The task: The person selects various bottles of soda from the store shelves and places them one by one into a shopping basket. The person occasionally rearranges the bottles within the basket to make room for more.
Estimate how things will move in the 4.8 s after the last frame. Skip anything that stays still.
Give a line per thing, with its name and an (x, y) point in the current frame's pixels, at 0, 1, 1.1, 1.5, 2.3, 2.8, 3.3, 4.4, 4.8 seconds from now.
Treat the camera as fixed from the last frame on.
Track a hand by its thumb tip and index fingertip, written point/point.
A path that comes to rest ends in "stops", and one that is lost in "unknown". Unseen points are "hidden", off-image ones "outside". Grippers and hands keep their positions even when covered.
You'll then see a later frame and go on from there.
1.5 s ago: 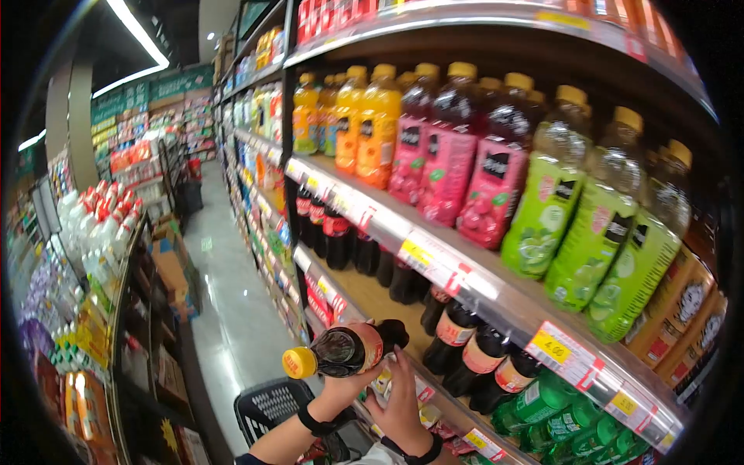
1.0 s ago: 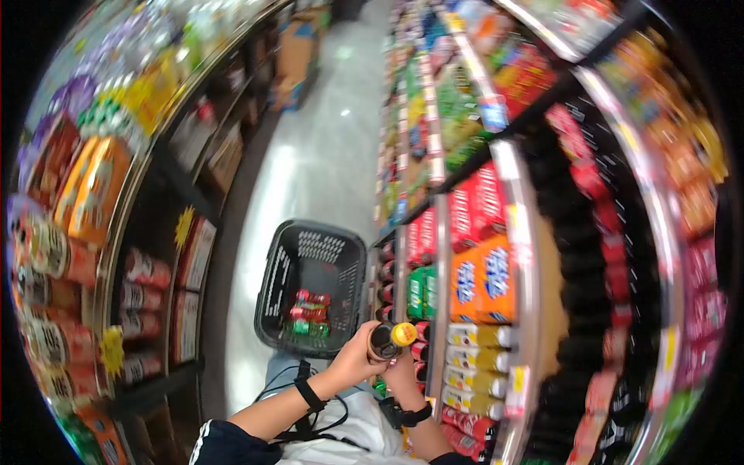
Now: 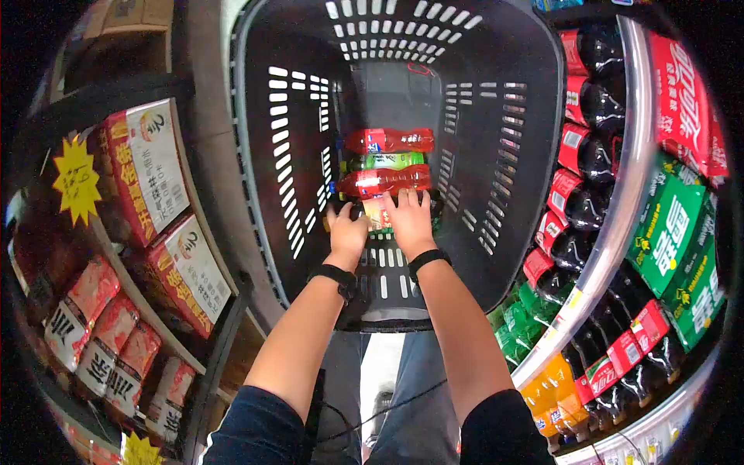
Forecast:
cola bottle with yellow cap: (381, 213) (390, 192) stops
left hand: (363, 216)/(347, 202) (387, 248)/(393, 242) (398, 287)/(407, 283) unknown
right hand: (395, 210)/(389, 191) (402, 270)/(406, 224) (449, 342)/(473, 287) unknown

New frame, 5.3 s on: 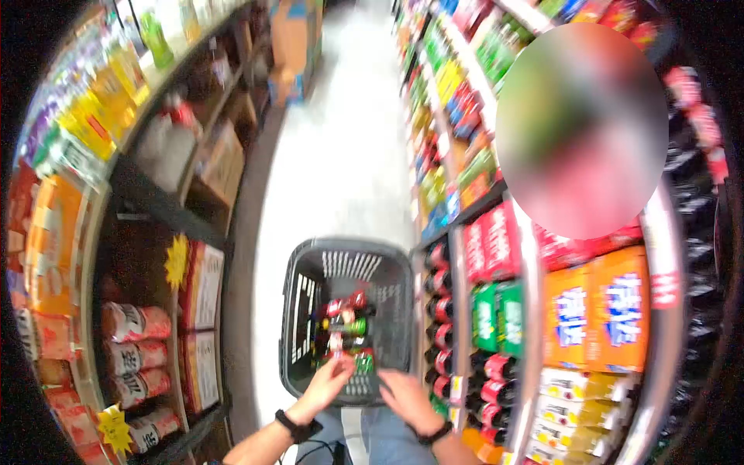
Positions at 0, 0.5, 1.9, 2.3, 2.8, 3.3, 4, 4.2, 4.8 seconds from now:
cola bottle with yellow cap: hidden hidden (429, 456) (330, 370) (342, 335) stops

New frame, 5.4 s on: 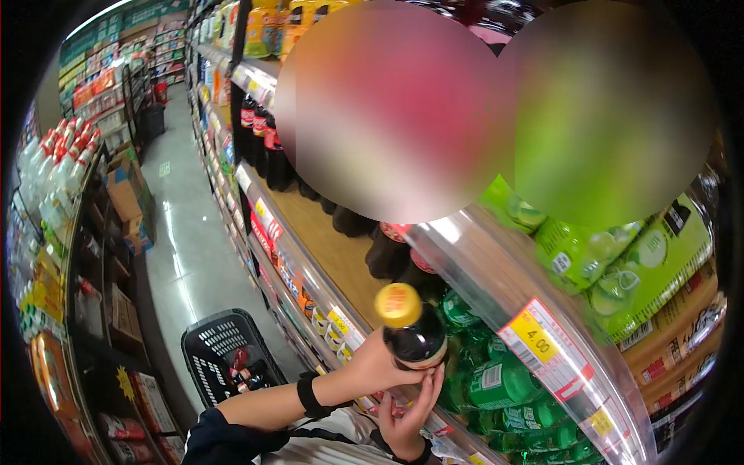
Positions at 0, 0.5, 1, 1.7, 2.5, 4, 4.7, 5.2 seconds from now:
cola bottle with yellow cap: (415, 337) (246, 359) (231, 392) (249, 391) (254, 402) hidden hidden hidden
black plastic shopping basket: (235, 363) (235, 363) (235, 363) (235, 363) (239, 388) (264, 417) stops
left hand: (427, 375)/(423, 336) (261, 361)/(256, 329) (230, 392)/(230, 395) (253, 406)/(252, 405) (266, 431)/(264, 429) outside outside/(485, 448) outside/(515, 434)
right hand: (386, 397)/(428, 375) (272, 372)/(269, 333) (249, 396)/(242, 386) (262, 399)/(257, 390) (282, 419)/(287, 418) outside outside outside

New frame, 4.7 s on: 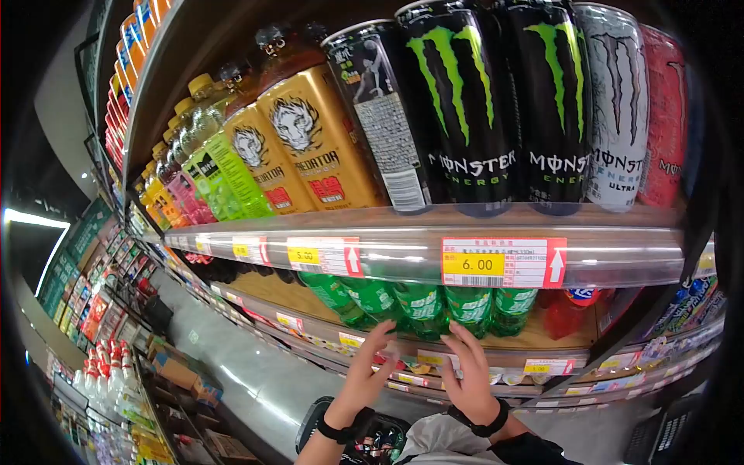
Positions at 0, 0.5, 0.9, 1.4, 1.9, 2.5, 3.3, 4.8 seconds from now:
green Sprite bottle: (421, 305) (420, 302) (422, 302) (413, 307) (421, 307) (415, 311) (420, 304) (377, 459)
left hand: (396, 360)/(389, 326) (418, 345)/(399, 298) (425, 340)/(396, 296) (429, 341)/(386, 303) (428, 321)/(390, 308) (426, 319)/(392, 312) (400, 343)/(368, 307) outside/(362, 464)
right hand: (442, 363)/(440, 339) (416, 373)/(423, 333) (413, 373)/(426, 329) (409, 374)/(431, 329) (409, 362)/(440, 315) (410, 338)/(432, 299) (402, 359)/(433, 318) (378, 459)/(367, 455)

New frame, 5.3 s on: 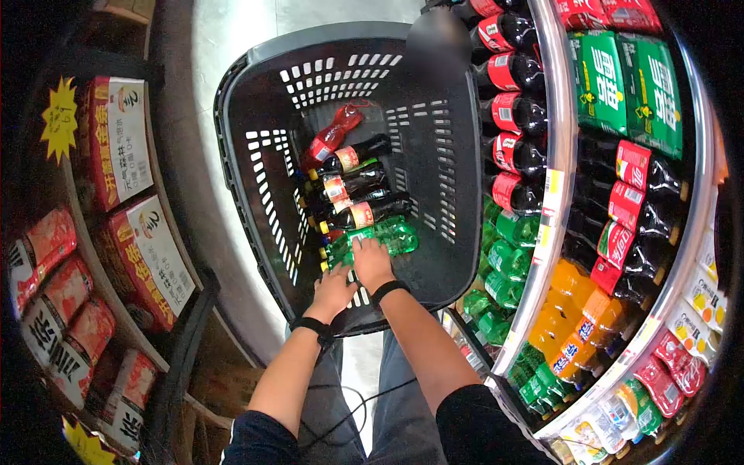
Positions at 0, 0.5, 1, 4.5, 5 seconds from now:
left hand: (354, 287)/(348, 267) (368, 333)/(364, 312) outside unknown
right hand: (357, 258)/(359, 247) (404, 321)/(404, 301) outside unknown

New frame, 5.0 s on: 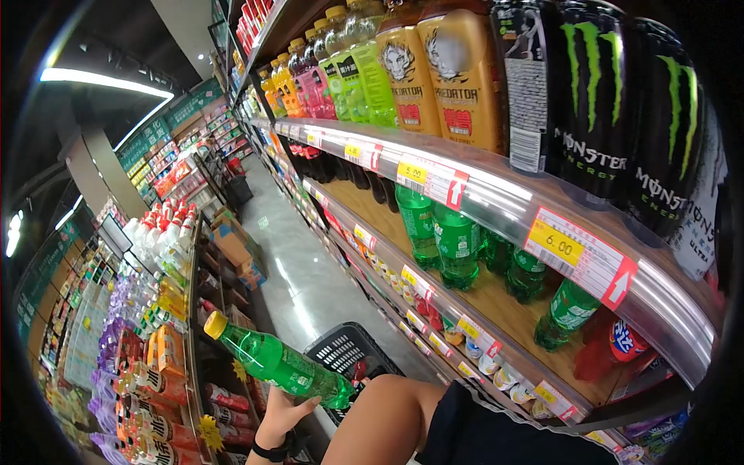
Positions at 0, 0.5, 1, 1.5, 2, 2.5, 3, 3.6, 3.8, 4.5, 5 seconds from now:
green Sprite bottle: hidden (301, 365) (365, 391) (381, 400) (377, 400) stops
green Sprite bottle: (567, 312) (567, 312) (567, 312) (567, 312) (567, 312) (567, 312) (567, 312) (566, 310) (555, 303) (366, 369) (354, 401)

